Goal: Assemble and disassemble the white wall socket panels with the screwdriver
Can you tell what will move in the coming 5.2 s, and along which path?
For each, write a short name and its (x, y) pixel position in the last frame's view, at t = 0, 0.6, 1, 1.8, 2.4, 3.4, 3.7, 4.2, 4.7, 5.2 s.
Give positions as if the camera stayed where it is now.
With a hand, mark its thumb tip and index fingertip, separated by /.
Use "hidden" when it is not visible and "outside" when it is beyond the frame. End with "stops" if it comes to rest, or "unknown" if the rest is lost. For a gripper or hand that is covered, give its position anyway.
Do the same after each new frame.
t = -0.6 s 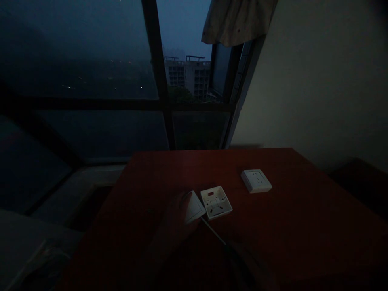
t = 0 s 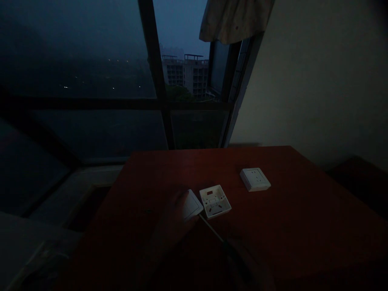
right hand: (231, 258)/(227, 241) (233, 256)/(225, 241) (225, 254)/(221, 241) (229, 257)/(225, 243) (229, 255)/(224, 243) (225, 252)/(221, 240) (228, 255)/(224, 242) (226, 250)/(222, 239) stops

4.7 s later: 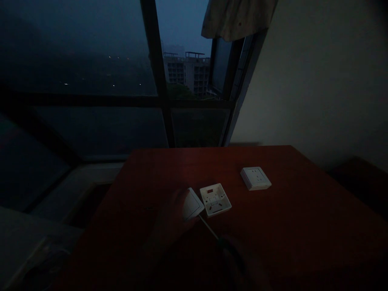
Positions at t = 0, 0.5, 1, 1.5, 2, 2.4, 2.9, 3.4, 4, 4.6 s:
green-handled screwdriver: (221, 241) (220, 241) (221, 243) (220, 243) (241, 220) (231, 195) (231, 197) (232, 198) (236, 204) (232, 231)
white square switch frame: (192, 205) (191, 205) (189, 204) (189, 204) (189, 195) (185, 189) (179, 177) stops
white switch rocker: (195, 203) (194, 203) (191, 203) (191, 205) (190, 203) (190, 203) (190, 203) (190, 203) (191, 204) (193, 219)
white switch rocker: (187, 209) (187, 209) (184, 208) (183, 211) (183, 208) (183, 208) (183, 208) (183, 208) (184, 210) (184, 223)
dark switch base plate: hidden hidden hidden hidden hidden (186, 209) (186, 209) (186, 209) (188, 209) (189, 223)
left hand: (194, 218)/(189, 190) (194, 219)/(190, 191) (191, 215)/(187, 190) (193, 215)/(189, 191) (192, 207)/(188, 182) (187, 199)/(185, 178) (182, 183)/(181, 167) (183, 184)/(184, 168) (190, 219)/(189, 192) (190, 240)/(192, 205)
right hand: (227, 251)/(222, 239) (227, 249)/(222, 237) (227, 250)/(224, 240) (226, 252)/(220, 239) (240, 228)/(239, 218) (231, 199)/(231, 197) (230, 203)/(228, 198) (230, 203)/(229, 198) (239, 214)/(236, 205) (243, 242)/(234, 233)

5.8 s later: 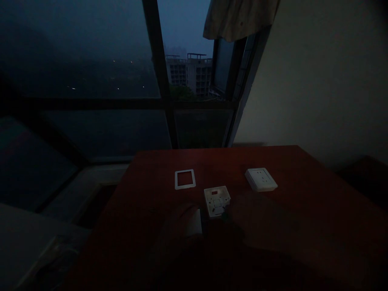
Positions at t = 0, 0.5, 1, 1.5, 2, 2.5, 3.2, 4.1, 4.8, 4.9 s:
green-handled screwdriver: (227, 213) (231, 219) (236, 236) (237, 240) (232, 241) (229, 237) (225, 227) (232, 241) (242, 207) (240, 203)
white switch rocker: (196, 221) (196, 221) (196, 216) (189, 195) (188, 182) (187, 177) stops
white switch rocker: (189, 225) (188, 225) (187, 223) (185, 224) (185, 224) (185, 222) (189, 221) (181, 182) stops
left hand: (197, 236)/(198, 207) (197, 236)/(197, 207) (198, 227)/(196, 201) (190, 202)/(190, 184) (189, 189)/(191, 176) (186, 229)/(189, 204) (190, 235)/(193, 207) (185, 190)/(185, 174) (191, 227)/(194, 201) (194, 242)/(195, 206)
right hand: (240, 231)/(236, 227) (235, 217)/(237, 226) (242, 236)/(236, 240) (243, 240)/(236, 241) (239, 244)/(234, 242) (237, 244)/(230, 239) (234, 230)/(221, 231) (241, 246)/(234, 237) (244, 215)/(239, 210) (241, 209)/(238, 205)

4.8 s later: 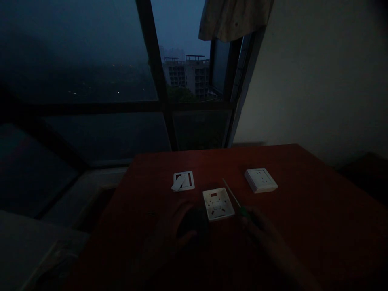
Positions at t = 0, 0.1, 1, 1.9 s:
green-handled screwdriver: (242, 209) (240, 205) (226, 198) (228, 198)
dark switch base plate: (193, 226) (194, 228) (186, 214) (212, 205)
left hand: (191, 230)/(193, 204) (193, 245)/(194, 209) (188, 230)/(187, 200) (214, 222)/(213, 193)
right hand: (244, 217)/(239, 212) (241, 211)/(238, 206) (226, 205)/(222, 199) (226, 204)/(221, 203)

